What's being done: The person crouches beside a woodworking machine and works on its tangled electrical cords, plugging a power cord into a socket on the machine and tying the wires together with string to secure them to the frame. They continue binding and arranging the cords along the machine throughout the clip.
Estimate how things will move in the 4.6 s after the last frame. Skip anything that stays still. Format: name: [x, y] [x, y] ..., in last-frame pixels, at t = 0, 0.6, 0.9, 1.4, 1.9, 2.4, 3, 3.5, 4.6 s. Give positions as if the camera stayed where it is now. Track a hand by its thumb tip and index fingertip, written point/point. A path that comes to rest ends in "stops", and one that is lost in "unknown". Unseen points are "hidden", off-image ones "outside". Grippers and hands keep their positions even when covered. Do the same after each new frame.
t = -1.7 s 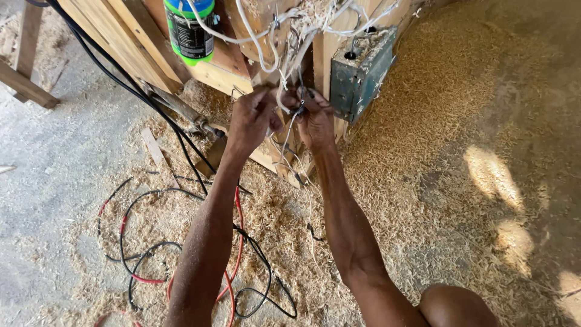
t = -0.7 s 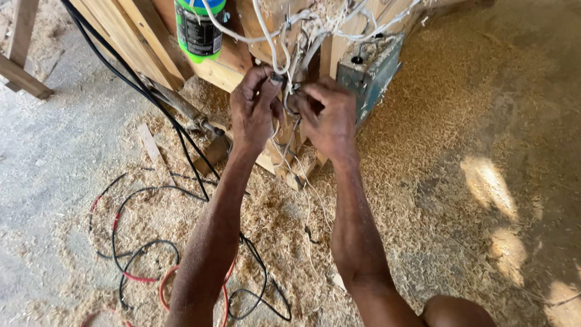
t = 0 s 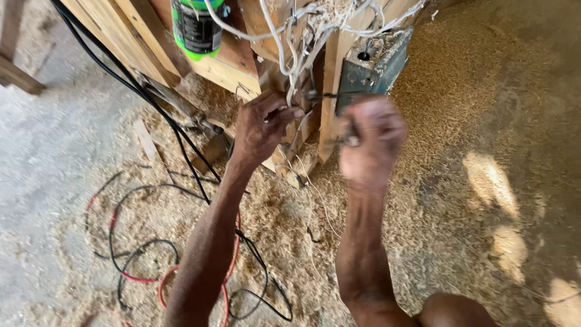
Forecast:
black electrical tape strip: [350, 134] [344, 178] [350, 210] stops
thick white wire: [292, 123] [289, 127] [285, 120] [288, 124] [285, 132] stops
left hand: [298, 109]/[295, 111] [288, 123]/[284, 121] [283, 129]/[282, 132] [290, 132]/[286, 133] [277, 117]/[268, 117] [277, 114]/[274, 112] [272, 113]/[271, 113] [278, 115]/[276, 112] [278, 117]/[275, 115]
right hand: [368, 105]/[366, 117] [345, 129]/[347, 126] [324, 133]/[321, 133] [299, 150]/[292, 144] [287, 147]/[273, 154] [292, 142]/[285, 142] [293, 144]/[284, 149] [286, 139]/[275, 148] [292, 144]/[281, 157]

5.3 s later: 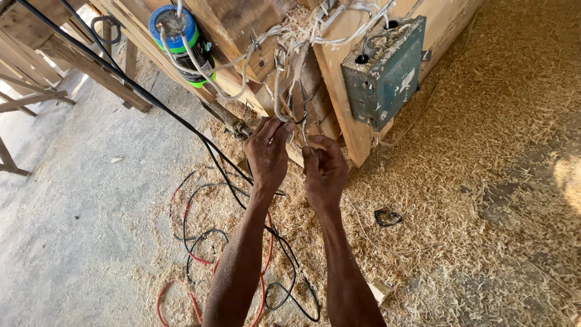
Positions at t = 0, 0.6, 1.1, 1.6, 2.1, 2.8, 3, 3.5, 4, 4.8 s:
thick white wire: [304, 138] [307, 137] [322, 135] [327, 136] [315, 137] [295, 137] [293, 140] [288, 139] [290, 140] [295, 141]
left hand: [290, 125]/[290, 124] [288, 122]/[289, 122] [309, 124]/[300, 122] [313, 124]/[300, 118] [292, 132]/[284, 124] [281, 139]/[282, 118] [285, 138]/[275, 120] [274, 130]/[272, 121] [283, 135]/[274, 124] [248, 128]/[251, 126]
right hand: [306, 147]/[310, 133] [315, 147]/[311, 144] [330, 146]/[327, 147] [334, 150]/[331, 152] [320, 151]/[315, 154] [301, 148]/[298, 156] [297, 150]/[292, 153] [294, 151]/[289, 157] [296, 150]/[291, 158] [302, 149]/[296, 155]

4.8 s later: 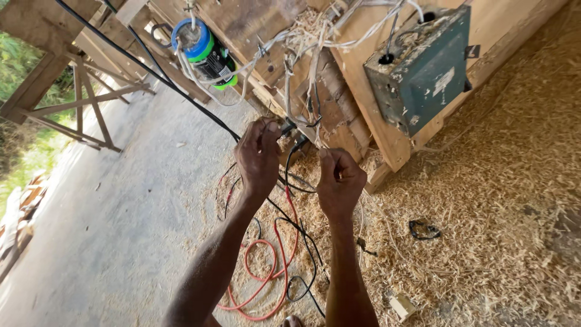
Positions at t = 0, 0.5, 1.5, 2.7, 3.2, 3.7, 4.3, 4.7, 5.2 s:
thick white wire: [319, 142] [319, 140] [334, 137] [352, 130] [354, 129] [362, 124] [362, 124] [365, 123] [369, 123]
left hand: [272, 127]/[276, 125] [300, 135]/[300, 130] [309, 129]/[316, 121] [275, 123]/[275, 110] [271, 122]/[272, 110] [276, 121]/[276, 109] [272, 122]/[273, 110] [303, 135]/[314, 129] [355, 177]/[360, 171]
right hand: [325, 151]/[319, 156] [326, 150]/[321, 157] [338, 148]/[333, 153] [359, 144]/[356, 149] [362, 143]/[359, 148] [369, 137]/[368, 143] [370, 139]/[368, 143] [371, 138]/[370, 144] [365, 141]/[363, 146]

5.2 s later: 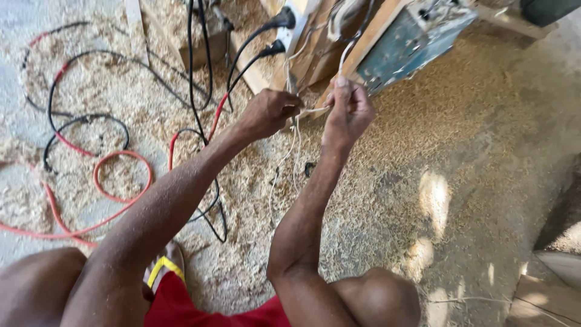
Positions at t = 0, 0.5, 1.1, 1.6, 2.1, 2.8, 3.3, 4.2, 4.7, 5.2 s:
thick white wire: [342, 65] [335, 62] [333, 64] [327, 62] [316, 60] [312, 57] [317, 59] [315, 61] [302, 75] [293, 69]
thin white string-like wire: [299, 141] [299, 141] [299, 141] [299, 141] [299, 141] [299, 141] [299, 141] [299, 141] [299, 141] [296, 120]
left hand: [295, 111]/[301, 107] [296, 105]/[297, 105] [295, 106]/[296, 105] [290, 105]/[293, 103] [281, 100]/[287, 100] [278, 105]/[288, 97] [280, 101]/[283, 100] [280, 103]/[286, 100] [274, 92]/[278, 93] [266, 82]/[272, 80]
right hand: [342, 81]/[335, 85] [338, 79]/[329, 83] [334, 79]/[326, 84] [329, 76]/[319, 82] [320, 77]/[311, 80] [314, 78]/[305, 81] [319, 77]/[309, 81] [319, 77]/[310, 80] [341, 100]/[333, 98] [291, 118]/[288, 115]

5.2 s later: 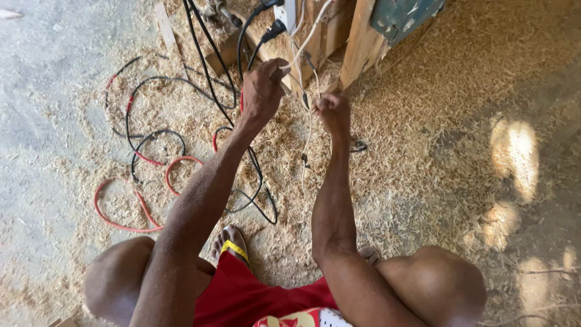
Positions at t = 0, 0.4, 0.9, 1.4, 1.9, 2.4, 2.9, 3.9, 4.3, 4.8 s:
thick white wire: [304, 44] [299, 41] [299, 42] [304, 43] [307, 44] [308, 34] [306, 33] [305, 30] [310, 37] [305, 33]
left hand: [280, 66]/[286, 62] [278, 60]/[282, 60] [277, 62]/[282, 63] [283, 67]/[289, 65] [298, 74]/[297, 66] [300, 56]/[299, 55] [296, 54]/[298, 55] [294, 55]/[295, 56] [301, 59]/[303, 60] [297, 58]/[298, 61]
right hand: [317, 95]/[314, 92] [324, 99]/[317, 100] [323, 101]/[318, 106] [320, 102]/[315, 105] [321, 100]/[315, 103] [315, 96]/[313, 102] stops

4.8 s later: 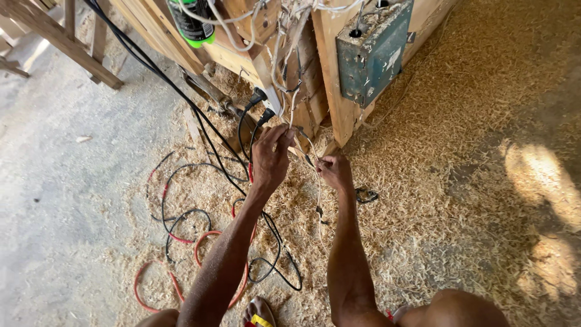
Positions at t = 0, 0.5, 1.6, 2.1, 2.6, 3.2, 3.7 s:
thin white string-like wire: [318, 163] [314, 163] [313, 163] [313, 164] [314, 164] [320, 167] [324, 183]
left hand: [290, 132]/[292, 134] [283, 129]/[288, 131] [285, 134]/[290, 135] [282, 132]/[287, 134] [284, 130]/[283, 126] outside [311, 260]/[305, 257]
right hand: [313, 159]/[314, 162] [310, 160]/[312, 164] [310, 160]/[312, 163] [309, 160]/[312, 164] [309, 160]/[314, 161] [321, 160]/[320, 154] [346, 190]/[351, 183]

